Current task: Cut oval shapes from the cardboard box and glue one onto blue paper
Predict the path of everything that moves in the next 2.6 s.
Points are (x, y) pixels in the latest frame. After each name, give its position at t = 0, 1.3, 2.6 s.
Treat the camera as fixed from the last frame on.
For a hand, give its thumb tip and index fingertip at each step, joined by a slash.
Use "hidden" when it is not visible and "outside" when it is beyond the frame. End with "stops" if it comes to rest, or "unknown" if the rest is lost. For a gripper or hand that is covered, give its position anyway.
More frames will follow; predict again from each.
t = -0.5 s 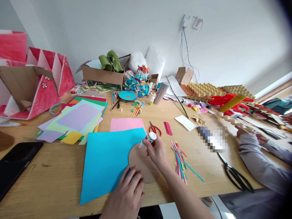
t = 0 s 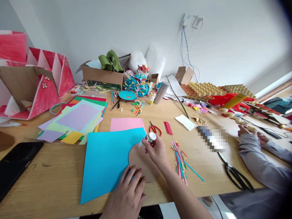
small white glue bottle: (149, 139) (142, 138) (159, 137)
right hand: (143, 140)/(146, 140) (137, 139)/(142, 141) (151, 137)/(154, 139)

